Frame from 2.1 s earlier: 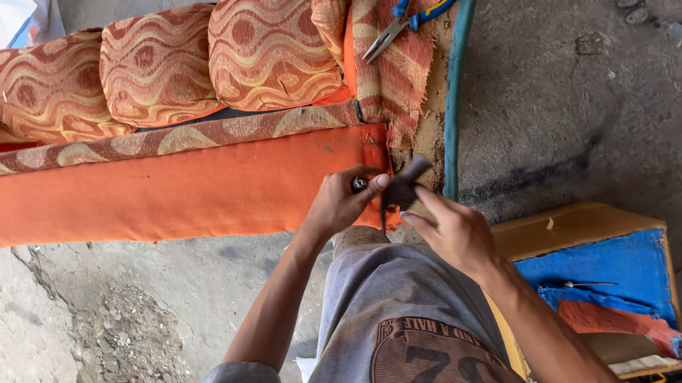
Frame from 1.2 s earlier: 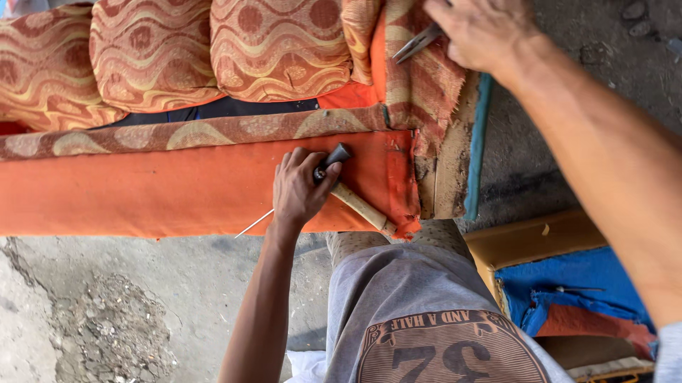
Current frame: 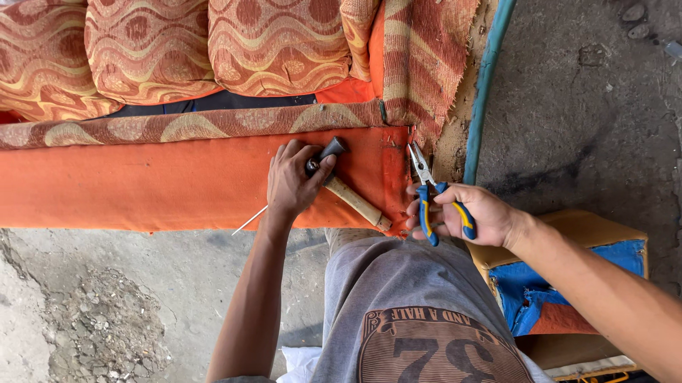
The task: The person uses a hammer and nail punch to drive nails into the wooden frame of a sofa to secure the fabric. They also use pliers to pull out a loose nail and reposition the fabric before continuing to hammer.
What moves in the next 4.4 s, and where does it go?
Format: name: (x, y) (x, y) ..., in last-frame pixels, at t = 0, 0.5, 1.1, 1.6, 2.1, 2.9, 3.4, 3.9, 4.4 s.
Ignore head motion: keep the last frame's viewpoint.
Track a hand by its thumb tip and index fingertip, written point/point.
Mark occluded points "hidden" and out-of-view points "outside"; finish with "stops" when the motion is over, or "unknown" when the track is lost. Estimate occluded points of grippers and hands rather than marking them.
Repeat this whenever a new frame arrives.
long metal punch with black handle: (276, 199) (275, 198) (273, 195) (276, 197) (266, 200) (269, 231) (266, 230) (265, 224) (263, 233)
blue and yellow needle-nose pliers: (429, 186) (452, 174) (453, 164) (543, 206) (493, 131) (433, 45) stops
left hand: (333, 159)/(321, 152) (333, 157)/(321, 151) (328, 156)/(317, 150) (328, 156)/(315, 146) (311, 161)/(301, 144) (326, 178)/(300, 165) (328, 175)/(298, 162) (326, 175)/(296, 159) (323, 184)/(293, 163)
right hand: (439, 196)/(410, 193) (440, 188)/(454, 197) (466, 175)/(468, 161) (532, 217)/(530, 217) (481, 143)/(491, 122) (399, 203)/(410, 207) (380, 189)/(392, 214) (369, 182)/(373, 203) (365, 211)/(368, 202)

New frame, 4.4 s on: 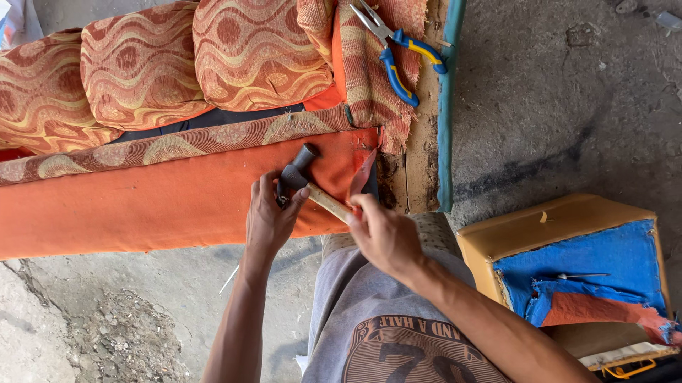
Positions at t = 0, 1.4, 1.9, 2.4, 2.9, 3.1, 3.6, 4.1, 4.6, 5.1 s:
claw hammer with wooden handle: (315, 194) (549, 221) (560, 248) (580, 248) (570, 245) (608, 257) (608, 238) (577, 218) (527, 232) (531, 235)
long metal punch with black handle: (255, 244) (446, 200) (467, 203) (485, 184) (480, 182) (482, 174) (475, 163) (461, 165) (448, 168) (442, 166)
left hand: (310, 190)/(280, 173) (515, 241)/(521, 225) (536, 256)/(532, 230) (550, 209)/(536, 197) (537, 203)/(525, 194) (540, 205)/(532, 184) (531, 183)/(525, 171) (513, 176)/(509, 174) (492, 175)/(486, 179) (481, 179)/(477, 181)
right hand: (353, 214)/(355, 205) (551, 207)/(531, 202) (576, 230)/(544, 236) (600, 237)/(567, 239) (592, 238)/(554, 233) (642, 255)/(596, 243) (628, 224)/(585, 221) (597, 201)/(568, 205) (537, 223)/(516, 227) (541, 226)/(520, 229)

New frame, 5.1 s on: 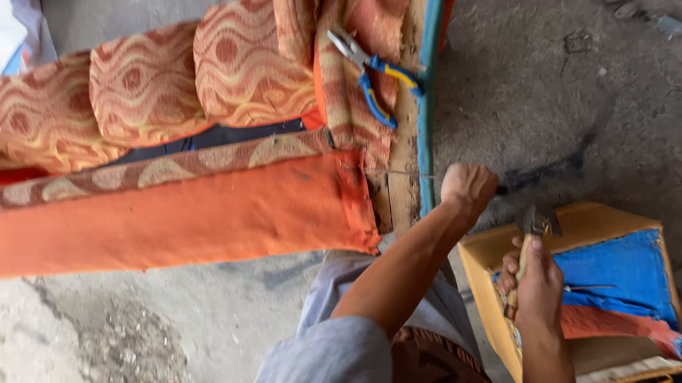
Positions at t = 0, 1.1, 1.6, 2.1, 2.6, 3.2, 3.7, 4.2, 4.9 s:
claw hammer with wooden handle: (526, 248) (540, 262) (536, 254) (536, 255) (534, 254) (533, 256) (539, 267) (534, 257) (394, 195)
long metal punch with black handle: (437, 178) (466, 167) (461, 168) (460, 166) (457, 164) (451, 157) (445, 145) (427, 210) (274, 210)
left hand: (476, 191)/(473, 193) (520, 171)/(515, 177) (514, 169)/(510, 177) (511, 166)/(507, 171) (507, 163)/(504, 169) (498, 158)/(491, 162) (489, 138)/(479, 143) (478, 218)/(473, 216) (291, 198)/(292, 213)
right hand: (536, 239)/(515, 242) (553, 253)/(527, 254) (548, 248)/(523, 249) (549, 246)/(523, 249) (547, 247)/(521, 248) (545, 249)/(520, 250) (552, 260)/(526, 261) (542, 250)/(520, 250) (393, 214)/(392, 206)

